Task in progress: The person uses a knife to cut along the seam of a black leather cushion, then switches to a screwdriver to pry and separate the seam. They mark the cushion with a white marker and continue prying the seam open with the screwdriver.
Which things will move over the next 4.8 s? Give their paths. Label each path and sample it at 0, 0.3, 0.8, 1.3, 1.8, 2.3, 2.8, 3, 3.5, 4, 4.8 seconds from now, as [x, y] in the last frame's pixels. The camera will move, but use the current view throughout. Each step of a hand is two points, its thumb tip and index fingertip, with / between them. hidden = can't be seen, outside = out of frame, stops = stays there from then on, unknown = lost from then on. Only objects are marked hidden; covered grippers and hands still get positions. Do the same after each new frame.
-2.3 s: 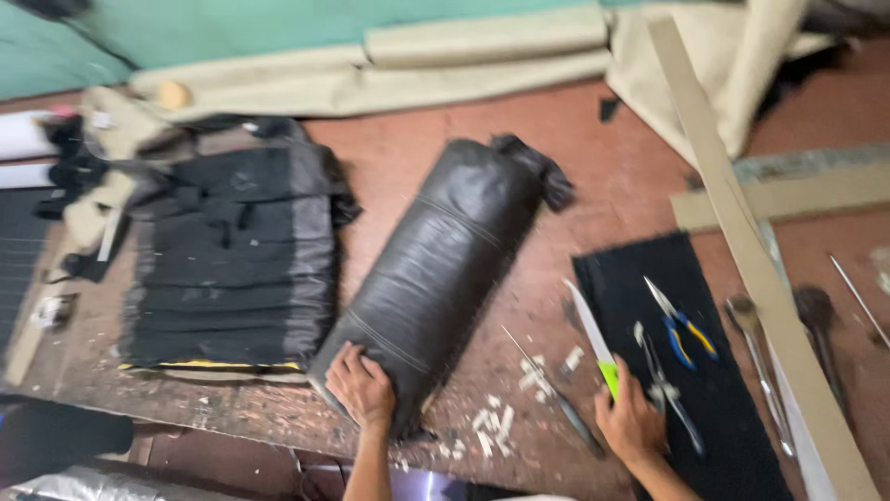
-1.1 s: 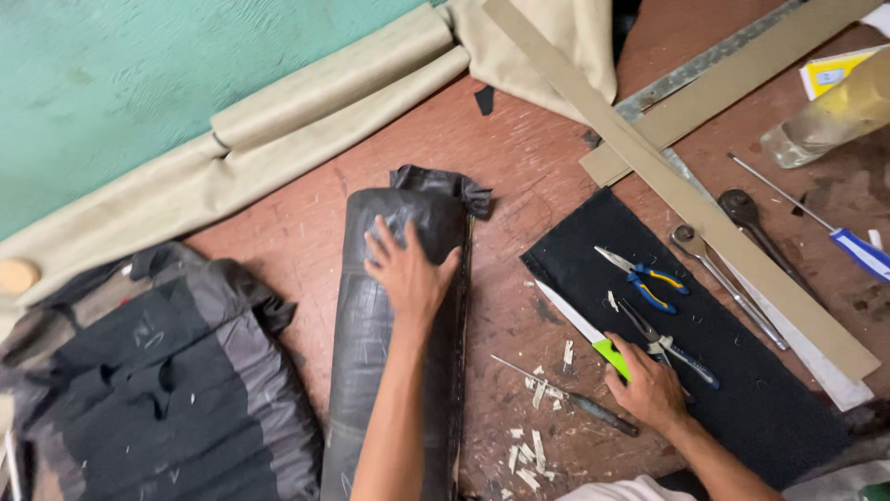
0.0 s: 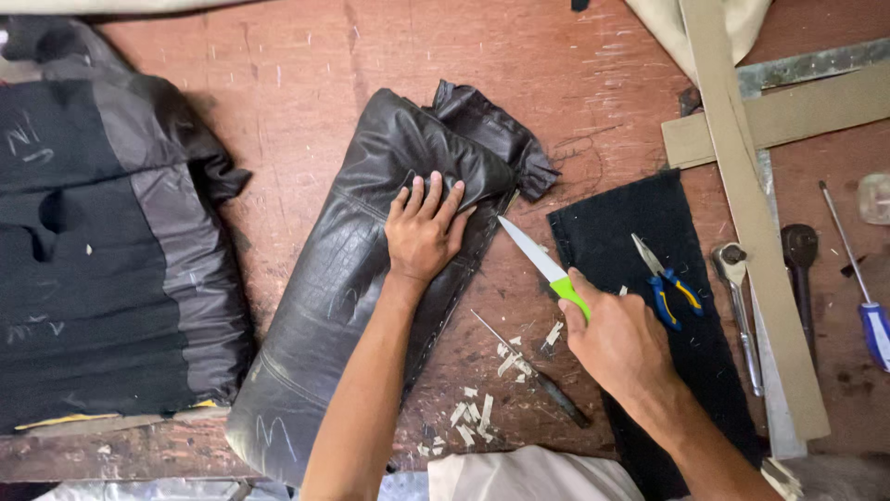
black leather cushion: [367, 278] [368, 277] [372, 275] [378, 279] [382, 286] [379, 295] [388, 304] [387, 303] [362, 285] [368, 309] [369, 299]
knife with green handle: [547, 267] [541, 261] [550, 277] [551, 263] [552, 267] [552, 305] [520, 284] [513, 280] [492, 262] [561, 317] [563, 286]
left hand: [468, 210]/[459, 182] [474, 213]/[465, 184] [468, 226]/[469, 197] [467, 222]/[467, 198] [469, 220]/[469, 196] [466, 217]/[464, 194] [453, 209]/[447, 189] [442, 200]/[432, 182] [387, 158]/[385, 153] [462, 218]/[454, 199] [477, 209]/[455, 170]
right hand: [563, 305]/[569, 271] [552, 287]/[572, 291] [568, 311]/[576, 282] [580, 306]/[582, 273] [570, 298]/[575, 265] [565, 303]/[544, 305] [531, 315]/[532, 287] [525, 316]/[524, 289] [503, 295]/[506, 262] [577, 356]/[580, 321] [580, 318]/[581, 287]

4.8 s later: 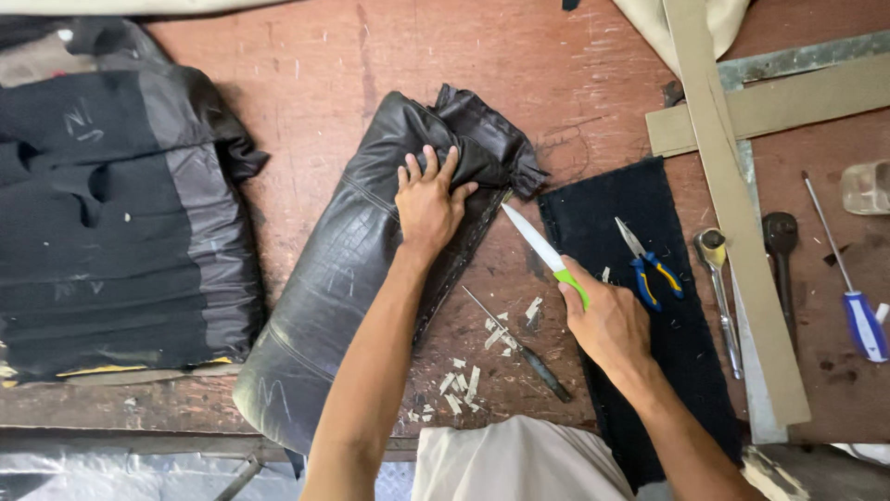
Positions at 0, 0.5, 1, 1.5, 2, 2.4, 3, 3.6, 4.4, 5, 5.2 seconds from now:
black leather cushion: [370, 267] [371, 261] [374, 254] [379, 252] [376, 251] [375, 257] [386, 275] [365, 268] stops
knife with green handle: [548, 257] [545, 246] [559, 254] [558, 253] [552, 267] [532, 298] [509, 285] [483, 245] [538, 247] [583, 195] [563, 160]
left hand: [473, 187]/[452, 149] [471, 192]/[462, 165] [472, 209]/[467, 179] [474, 210]/[469, 179] [468, 212]/[466, 180] [460, 202]/[457, 175] [438, 175]/[425, 157] [403, 137]/[397, 139] [480, 175]/[465, 143] [483, 179]/[472, 155] [485, 177]/[474, 154]
right hand: [562, 287]/[565, 258] [563, 278]/[564, 251] [585, 294]/[579, 262] [586, 298]/[579, 262] [558, 304]/[555, 279] [540, 304]/[526, 293] [522, 294]/[503, 294] [489, 262]/[482, 243] [553, 283]/[556, 249] [544, 230]/[573, 210] [520, 187]/[558, 173]

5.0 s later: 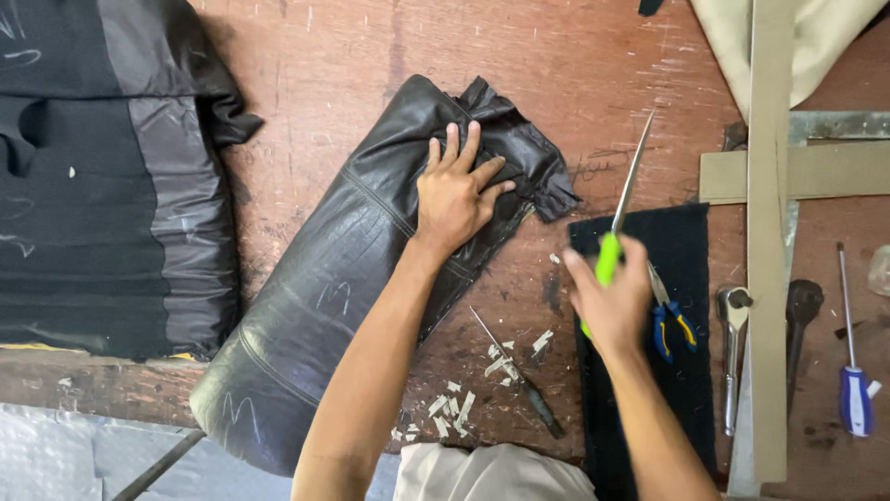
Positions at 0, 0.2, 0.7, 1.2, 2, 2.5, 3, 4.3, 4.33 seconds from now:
black leather cushion: [369, 271] [367, 271] [371, 268] [371, 267] [374, 265] [374, 266] [373, 255] stops
knife with green handle: [616, 227] [598, 179] [579, 180] [594, 237] [577, 288] [585, 295] [578, 324] [567, 303] [558, 310]
left hand: [510, 189]/[502, 159] [513, 187]/[504, 158] [515, 190]/[505, 163] [516, 189]/[507, 164] [515, 190]/[504, 163] [521, 205]/[512, 179] [513, 206]/[506, 179] [506, 210]/[498, 180] [505, 209]/[497, 181]
right hand: [568, 257]/[601, 239] [545, 200]/[588, 192] [532, 210]/[581, 187] [590, 280]/[599, 243] [588, 326]/[593, 286] [595, 333]/[598, 296] [596, 339]/[577, 314] [589, 331]/[586, 326] [585, 332]/[577, 333]

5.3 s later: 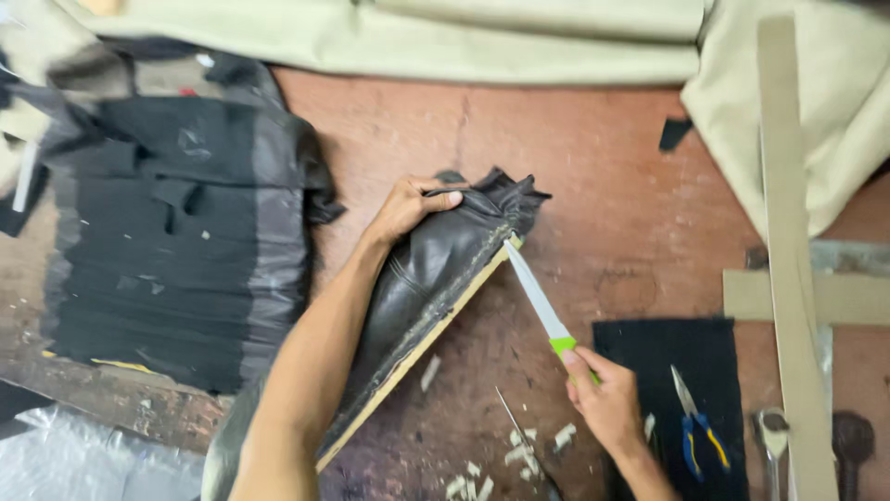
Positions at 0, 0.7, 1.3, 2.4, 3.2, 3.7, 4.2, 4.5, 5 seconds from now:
black leather cushion: [396, 320] [399, 343] [383, 304] [412, 332] [413, 329] [426, 332] stops
knife with green handle: [548, 316] [598, 346] [533, 295] [615, 399] [582, 333] [598, 330] [591, 329] [589, 328] [588, 338]
left hand: [458, 200]/[462, 196] [520, 244]/[510, 228] [445, 177]/[450, 177] [541, 284]/[553, 267] [543, 289]/[548, 271] [532, 265]/[520, 218] [531, 262]/[523, 225] [530, 267]/[522, 235] [523, 267]/[514, 243]
right hand: [566, 358]/[557, 356] [614, 383]/[615, 380] [548, 328]/[534, 328] [614, 446]/[627, 422] [591, 369]/[593, 361] [611, 364]/[617, 355] [604, 360]/[608, 358] [598, 357]/[597, 363] [596, 371]/[598, 376]

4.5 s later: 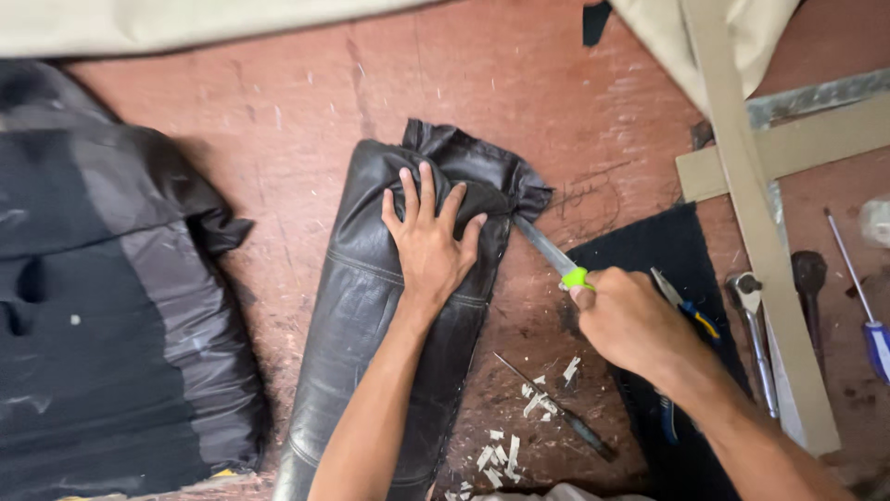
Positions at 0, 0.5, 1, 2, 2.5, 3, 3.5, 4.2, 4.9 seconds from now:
black leather cushion: [394, 323] [399, 323] [399, 327] [400, 329] [400, 338] [409, 361] stops
knife with green handle: [562, 263] [561, 270] [560, 287] [560, 272] [562, 259] [547, 236] [578, 263] [580, 248] [567, 250]
long-nose pliers with dark blue-grey handles: [667, 415] [667, 415] [667, 415] [667, 415] [667, 415] [667, 415] [667, 415] [689, 331] [729, 381]
left hand: [480, 218]/[460, 186] [473, 220]/[455, 197] [461, 224]/[444, 205] [466, 217]/[449, 200] [467, 210]/[444, 184] [574, 289]/[587, 261] [578, 280]/[597, 255] [588, 262]/[603, 236] [567, 267]/[588, 240]
right hand: [581, 291]/[580, 294] [579, 301]/[579, 303] [574, 303]/[565, 324] [567, 286]/[572, 307] [566, 272]/[576, 286] [580, 214]/[612, 180] [647, 402]/[680, 368] [662, 384]/[731, 336] [684, 361]/[774, 331]

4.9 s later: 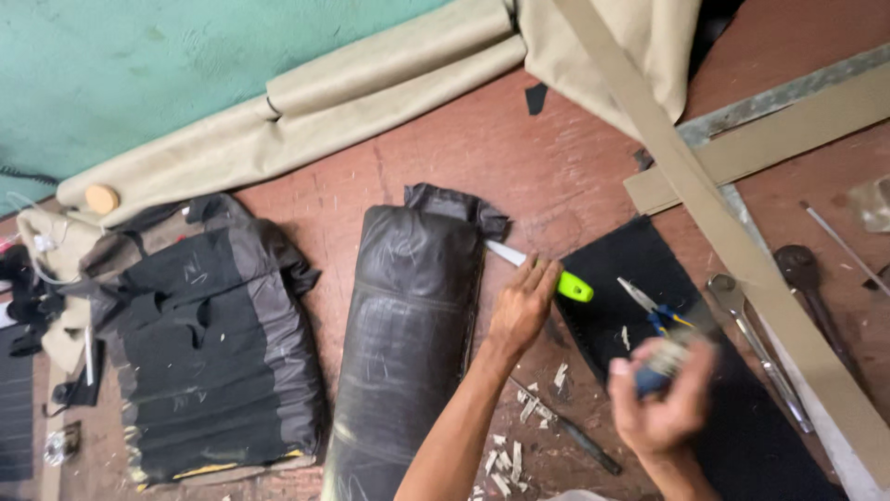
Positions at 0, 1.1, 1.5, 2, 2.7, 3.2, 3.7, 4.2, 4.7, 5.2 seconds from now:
black leather cushion: [407, 351] [407, 351] [408, 350] [389, 346] [382, 342] [402, 346] [406, 351] [402, 344] [398, 334] [384, 344]
knife with green handle: [540, 271] [531, 263] [522, 260] [493, 247] [530, 271] [526, 290] stops
long-nose pliers with dark blue-grey handles: [663, 362] [663, 371] [663, 374] [663, 374] [663, 374] [663, 374] [663, 374] [663, 374] [682, 412] [522, 431]
left hand: [545, 286]/[556, 261] [496, 282]/[482, 258] [376, 252]/[357, 262] [344, 250]/[353, 266] [347, 250]/[359, 262] [354, 242]/[355, 257] [378, 253]/[343, 250] [437, 470]/[371, 444] [445, 467]/[373, 437] [426, 436]/[381, 420]
right hand: [617, 345]/[692, 311] [609, 348]/[623, 315] [527, 274]/[549, 278] [515, 264]/[526, 259] [547, 298]/[545, 296] [617, 386]/[625, 380] [679, 464]/[688, 448] [675, 416]/[707, 373] [683, 445]/[671, 427] [534, 446]/[528, 428]

